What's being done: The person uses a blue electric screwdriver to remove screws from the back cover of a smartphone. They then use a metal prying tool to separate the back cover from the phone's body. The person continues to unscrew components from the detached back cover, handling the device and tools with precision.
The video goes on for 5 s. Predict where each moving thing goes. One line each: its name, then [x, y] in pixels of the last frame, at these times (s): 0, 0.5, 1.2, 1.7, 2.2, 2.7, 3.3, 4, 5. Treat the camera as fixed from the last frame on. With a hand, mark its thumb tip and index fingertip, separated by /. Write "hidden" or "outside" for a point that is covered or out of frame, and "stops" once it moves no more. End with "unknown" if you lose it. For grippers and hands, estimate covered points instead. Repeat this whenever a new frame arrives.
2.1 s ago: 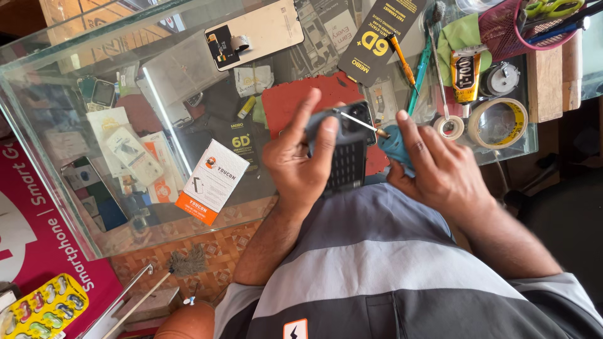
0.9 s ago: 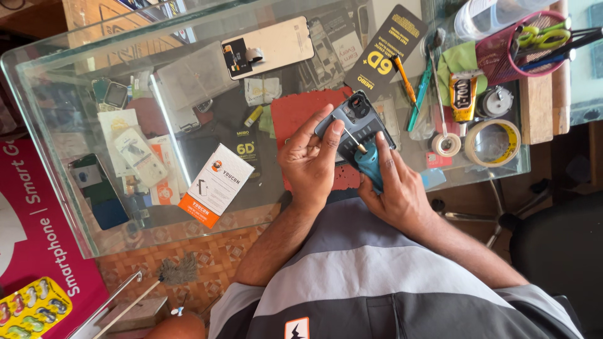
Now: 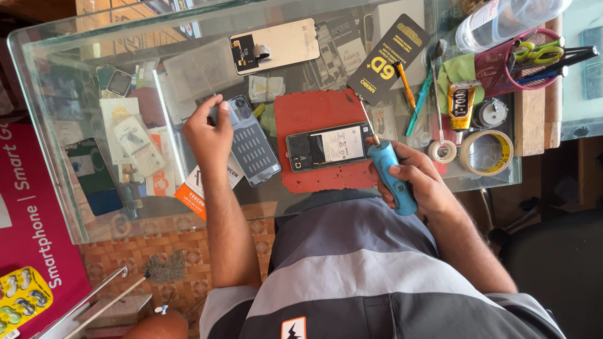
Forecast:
blue electric screwdriver: [390, 175] [377, 200] [375, 204] [363, 193] [388, 183] [360, 195] [353, 191] [370, 198] [361, 200]
grey-blue phone back cover: [248, 140] [231, 130] stops
left hand: [225, 103]/[219, 95] [321, 151]/[320, 136] [313, 150]/[309, 144] [311, 146]/[308, 143] [284, 134]/[285, 120] [312, 147]/[310, 146] [300, 144]/[297, 147] [296, 134]/[295, 126] [300, 135]/[303, 139]
right hand: [393, 169]/[370, 141] [376, 182]/[348, 168] [372, 191]/[349, 174] [361, 201]/[357, 164] [388, 184]/[380, 156] [359, 195]/[346, 168] [351, 200]/[348, 166] [367, 198]/[355, 172] [360, 197]/[347, 172]

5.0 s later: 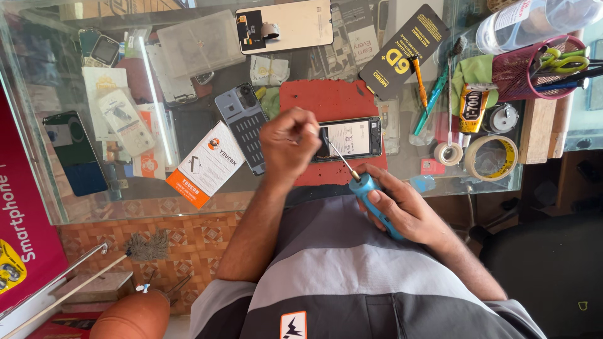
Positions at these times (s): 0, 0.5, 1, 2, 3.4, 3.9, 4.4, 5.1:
blue electric screwdriver: [371, 198] [378, 189] [367, 193] [418, 154] [423, 114] stops
grey-blue phone back cover: [246, 126] [247, 130] [247, 129] [287, 109] [204, 161] [198, 142] [168, 152] [319, 124]
opened smartphone body with white battery: [340, 138] [340, 138] [340, 138] [340, 138] [336, 140] [313, 136] [230, 139] [244, 131]
thin metal prying tool: [449, 104] [449, 104] [449, 104] [449, 104] [449, 104] [449, 104] [449, 104] [470, 83]
left hand: [313, 126]/[315, 130] [265, 145]/[214, 136] [258, 138]/[247, 134] [304, 135]/[274, 96] [206, 164]/[195, 155] [198, 139]/[197, 142] [162, 169]/[162, 150] [329, 142]/[310, 120]
right hand: [372, 194]/[357, 168] [377, 189]/[361, 169] [363, 194]/[351, 181] [416, 143]/[410, 136] [344, 168]/[335, 116] [322, 162]/[310, 111] [252, 159]/[230, 113] [465, 83]/[473, 83]

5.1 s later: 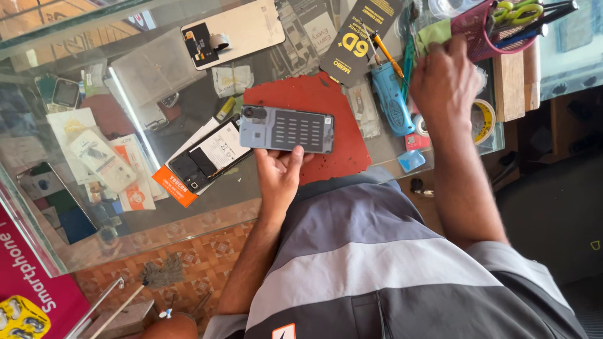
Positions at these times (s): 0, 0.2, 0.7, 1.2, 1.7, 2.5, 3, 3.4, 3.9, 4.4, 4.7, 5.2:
grey-blue phone back cover: [286, 130] [292, 130] [294, 131] [319, 134] [319, 139] [322, 138] [322, 136] [318, 137] stops
thin metal prying tool: [424, 59] [428, 51] [440, 30] [376, 141] [356, 154] [350, 160] [357, 161] [357, 154] [361, 155] [360, 159] stops
left hand: [298, 148]/[276, 129] [309, 166]/[303, 177] [325, 155]/[330, 120] [343, 134]/[314, 112] [335, 136]/[329, 112] [335, 133]/[331, 112] [336, 132]/[329, 113] [335, 134]/[330, 113] [331, 138]/[326, 117] stops
right hand: [422, 58]/[430, 56] [416, 57]/[425, 63] [439, 47]/[446, 22] [369, 134]/[363, 120] [344, 140]/[344, 127] [339, 136]/[339, 127] [343, 136]/[343, 128] [345, 134]/[347, 131] [346, 134]/[349, 131] [344, 133]/[348, 132] [341, 133]/[344, 130] [340, 133]/[343, 130]

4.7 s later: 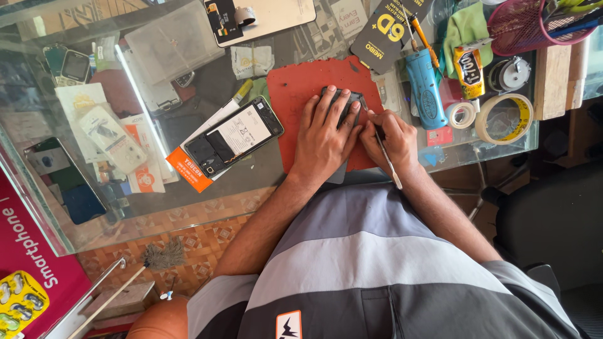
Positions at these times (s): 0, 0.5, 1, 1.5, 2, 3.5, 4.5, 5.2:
grey-blue phone back cover: [341, 127] [342, 127] [350, 116] [353, 121] [347, 117] [343, 111] stops
thin metal prying tool: [383, 147] [385, 151] [419, 147] [423, 150] [444, 137] [418, 130] [409, 134] [407, 129]
left hand: [358, 126]/[355, 103] [358, 126]/[356, 103] [365, 119]/[367, 93] [364, 126]/[365, 100] stops
right hand: [370, 121]/[374, 118] [369, 122]/[373, 118] [368, 119]/[373, 114] [364, 124]/[368, 115] [382, 116]/[382, 100] [376, 109]/[379, 108] [372, 112]/[377, 111] [371, 106]/[376, 107]

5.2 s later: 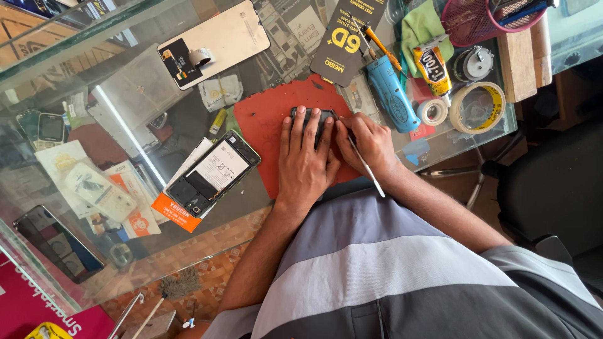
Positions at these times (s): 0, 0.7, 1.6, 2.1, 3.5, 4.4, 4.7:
blue electric screwdriver: [391, 91] [391, 91] [391, 91] [403, 76] [354, 166] [357, 171] [353, 172]
grey-blue phone back cover: [311, 135] [312, 135] [313, 130] [313, 140] [317, 165] [311, 173] [311, 177]
thin metal prying tool: [362, 158] [357, 169] [355, 148] [361, 153] stops
left hand: [330, 151]/[328, 118] [335, 147]/[329, 115] [327, 132]/[318, 102] [327, 118]/[317, 105] [314, 145]/[315, 120] [313, 154]/[313, 130] [316, 154]/[316, 132]
right hand: [339, 126]/[344, 125] [337, 131]/[342, 128] [369, 118]/[354, 86] [396, 88]/[411, 65] [354, 178]/[356, 135] [353, 179]/[363, 141] [354, 179]/[362, 144]

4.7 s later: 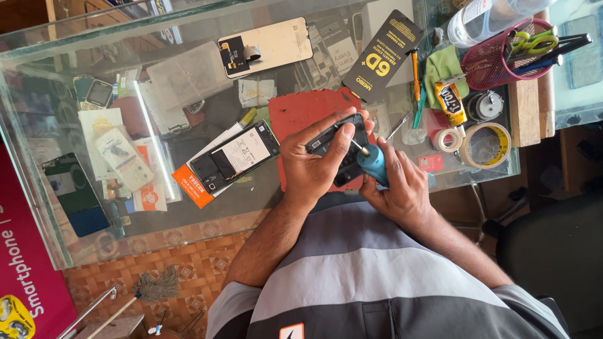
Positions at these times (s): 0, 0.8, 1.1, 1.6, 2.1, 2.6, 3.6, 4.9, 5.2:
blue electric screwdriver: [372, 163] [374, 164] [374, 163] [375, 160] [377, 160] [377, 159] [409, 148] stops
grey-blue phone back cover: [341, 149] [340, 149] [340, 150] [339, 148] [340, 147] [341, 147] [323, 167] [313, 175] [321, 174]
left hand: [350, 129]/[355, 109] [352, 131]/[353, 109] [353, 132]/[354, 108] [349, 130]/[351, 109] [350, 131]/[351, 107] [348, 130]/[349, 107] [341, 141]/[342, 129] [339, 148]/[343, 144] [342, 142]/[346, 134]
right hand: [370, 171]/[386, 136] [372, 173]/[386, 138] [371, 173]/[387, 137] [372, 169]/[388, 134] [375, 169]/[390, 134] [373, 170]/[387, 135] [410, 153]/[422, 116] [424, 146]/[419, 116] [420, 148]/[421, 114]

